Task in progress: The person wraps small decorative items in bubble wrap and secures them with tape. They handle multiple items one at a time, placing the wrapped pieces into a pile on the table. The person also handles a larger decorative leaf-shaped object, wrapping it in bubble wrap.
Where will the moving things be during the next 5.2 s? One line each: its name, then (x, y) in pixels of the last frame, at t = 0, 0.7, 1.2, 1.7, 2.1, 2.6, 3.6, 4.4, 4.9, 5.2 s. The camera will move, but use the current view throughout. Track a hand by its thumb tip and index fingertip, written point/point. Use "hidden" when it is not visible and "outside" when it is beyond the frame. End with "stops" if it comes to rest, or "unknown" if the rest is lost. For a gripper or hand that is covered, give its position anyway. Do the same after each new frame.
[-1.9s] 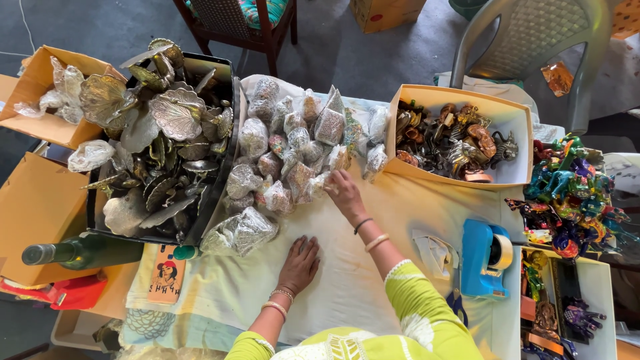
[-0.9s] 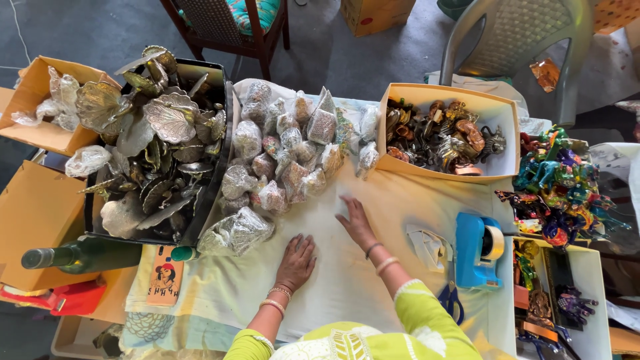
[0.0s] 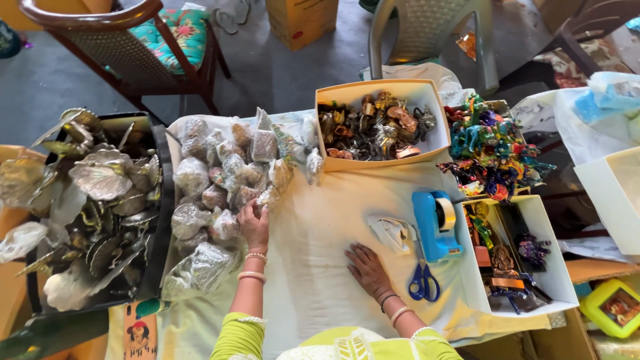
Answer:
small bubble-wrapped ornament: (267, 198) (269, 203) (270, 201) (271, 201) (272, 199) (273, 204) (250, 200) stops
left hand: (265, 208)/(255, 200) (278, 228)/(266, 220) (278, 211)/(265, 204) (270, 204)/(262, 199) (267, 204)/(258, 192) (261, 200)/(250, 194) (314, 253)/(310, 238) (290, 307)/(291, 288) stops
right hand: (349, 266)/(346, 251) (353, 265)/(350, 251) (355, 265)/(352, 251) (356, 265)/(352, 251) (356, 264)/(352, 251) (356, 264)/(352, 251) (356, 263)/(353, 250) (349, 262)/(346, 249) (348, 257)/(344, 245) (349, 248)/(341, 235)

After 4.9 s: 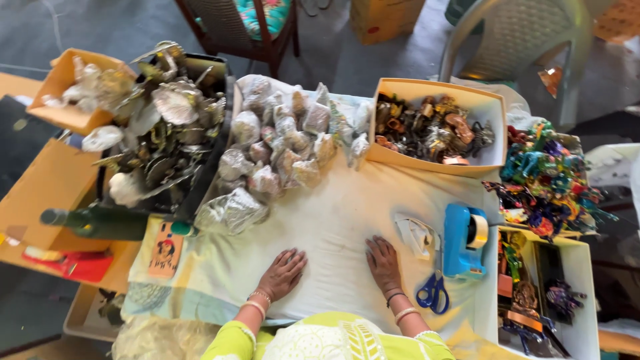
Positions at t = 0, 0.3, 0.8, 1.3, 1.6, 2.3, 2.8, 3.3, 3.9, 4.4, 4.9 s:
clear bubble wrap sheet: hidden hidden hidden hidden hidden (178, 329) (189, 322) (258, 255) (349, 238) (355, 246) (377, 254)
left hand: (300, 274)/(305, 259) (299, 275)/(301, 260) (211, 315)/(198, 313) (183, 335)/(168, 337) (187, 333)/(183, 341) (195, 337)/(180, 335) (198, 319)/(167, 319) (202, 317)/(163, 331) (207, 317)/(188, 315) (284, 265)/(289, 262) (359, 230)/(359, 226)
right hand: (367, 254)/(367, 241) (370, 246)/(367, 231) (378, 231)/(376, 215) (381, 229)/(380, 211) (350, 231)/(345, 222) (188, 317)/(162, 319) (198, 312)/(198, 307) (272, 218)/(264, 222) (383, 217)/(374, 214) (388, 234)/(383, 229) (414, 250)/(413, 246)

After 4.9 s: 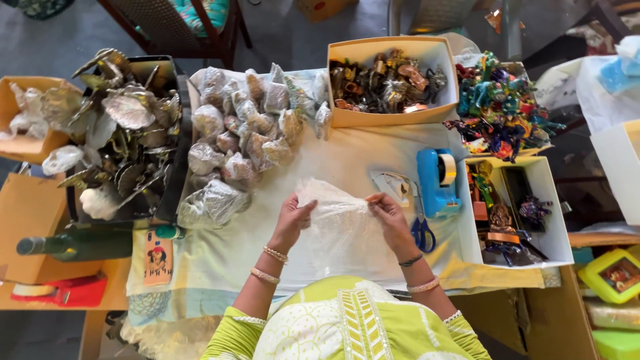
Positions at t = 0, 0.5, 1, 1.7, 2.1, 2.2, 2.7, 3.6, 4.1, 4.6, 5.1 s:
clear bubble wrap sheet: (338, 220) (345, 220) (342, 199) (324, 210) (330, 206) (333, 206) (336, 203) (332, 198) (331, 211) (329, 209) (329, 206)
left hand: (315, 203)/(314, 199) (316, 203)/(315, 207) (304, 197)/(311, 190) (291, 208)/(290, 180) (323, 223)/(325, 197) (333, 236)/(333, 205) (316, 245)/(320, 234) (329, 219)/(327, 201) (330, 233)/(317, 188) (321, 201)/(305, 171) (320, 203)/(306, 180)
right hand: (371, 206)/(370, 203) (374, 199)/(373, 188) (380, 176)/(374, 161) (354, 222)/(360, 195) (365, 213)/(374, 193) (367, 213)/(375, 195) (378, 224)/(370, 206) (362, 181)/(369, 180) (336, 199)/(340, 173) (337, 184)/(344, 160) (340, 229)/(342, 204)

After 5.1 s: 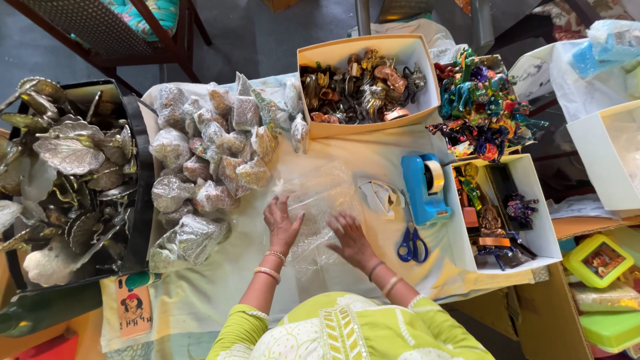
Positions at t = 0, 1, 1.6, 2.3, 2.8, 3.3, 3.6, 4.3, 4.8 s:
white wiping cloth: (381, 197) (365, 186) (307, 234) (310, 231) (310, 230) (311, 229) (321, 217) (297, 250) (310, 226)
metal peacock figurine with leaf-shaped tail: (69, 149) (69, 149) (69, 149) (69, 149) (57, 139) (40, 159) (216, 218) (264, 221) (296, 229)
left hand: (305, 216)/(288, 194) (311, 247)/(301, 219) (256, 244)/(253, 234) (63, 199)/(49, 194) (49, 151)/(32, 161) (1, 175)/(9, 178) (177, 216)/(183, 212) (234, 216)/(237, 214) (269, 222)/(273, 223)
right hand: (327, 243)/(328, 218) (366, 197)/(362, 180) (316, 243)/(309, 223) (319, 239)/(315, 221) (319, 240)/(316, 221) (320, 237)/(317, 222) (326, 218)/(324, 211) (309, 251)/(302, 244) (301, 225)/(301, 224)

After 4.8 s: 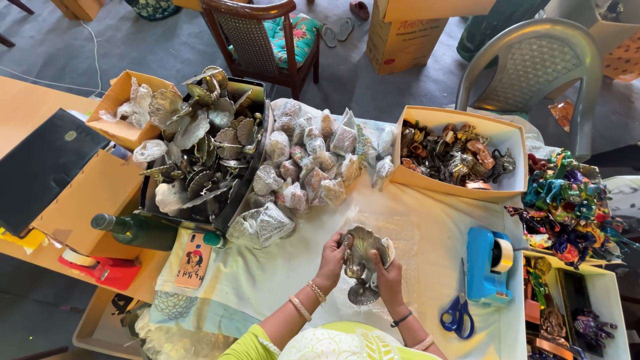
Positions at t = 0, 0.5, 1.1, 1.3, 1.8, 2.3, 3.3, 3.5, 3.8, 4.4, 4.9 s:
white wiping cloth: (386, 252) (396, 243) (451, 294) (448, 292) (433, 281) (452, 283) (436, 287) (427, 291) stops
metal peacock figurine with leaf-shaped tail: (364, 255) (370, 241) (422, 282) (422, 280) (410, 269) (434, 264) (423, 264) (413, 268) (409, 272) stops
metal peacock figurine with leaf-shaped tail: (208, 78) (208, 78) (222, 80) (216, 59) (259, 78) (334, 185) (353, 219) (325, 184) (257, 150) (216, 163) (210, 170)
left hand: (349, 235)/(351, 239) (327, 186)/(334, 186) (205, 71)/(209, 71) (193, 49)/(197, 55) (245, 57)/(245, 60) (333, 163)/(329, 169) (346, 198)/(343, 207) (310, 173)/(311, 178) (245, 152)/(244, 151) (202, 163)/(197, 162) (194, 179)/(186, 169)
right hand: (374, 251)/(371, 251) (383, 243)/(380, 235) (426, 280)/(422, 271) (427, 281)/(423, 272) (423, 275)/(419, 267) (452, 271)/(444, 260) (442, 269)/(428, 259) (432, 272)/(420, 265) (427, 274)/(417, 269) stops

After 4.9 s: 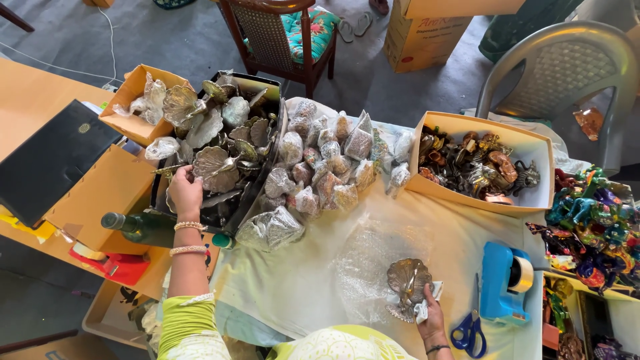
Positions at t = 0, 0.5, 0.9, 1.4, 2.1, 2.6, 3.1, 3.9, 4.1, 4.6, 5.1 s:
white wiping cloth: (425, 304) (410, 261) (410, 246) (390, 267) (420, 273) (378, 257) (377, 274) (380, 278) (394, 274) (461, 285) (471, 293)
metal peacock figurine with leaf-shaped tail: (408, 281) (384, 254) (382, 260) (373, 252) (374, 249) (381, 249) (376, 239) (375, 246) (373, 244) (379, 246) (403, 259)
left hand: (199, 178)/(191, 168) (355, 250)/(363, 235) (370, 248)/(380, 248) (354, 238)/(368, 242) (356, 235)/(372, 235) (358, 232)/(377, 236) (347, 227)/(370, 227) (350, 234)/(365, 236) (349, 236)/(362, 237) (357, 238)/(367, 236) (371, 249)/(377, 246)
right hand: (428, 285)/(419, 279) (407, 256)/(401, 247) (405, 243)/(415, 233) (386, 278)/(387, 278) (421, 282)/(423, 275) (390, 273)/(386, 260) (380, 282)/(384, 274) (385, 285)/(387, 278) (377, 301)/(377, 294) (449, 282)/(459, 271) (411, 272)/(410, 263)

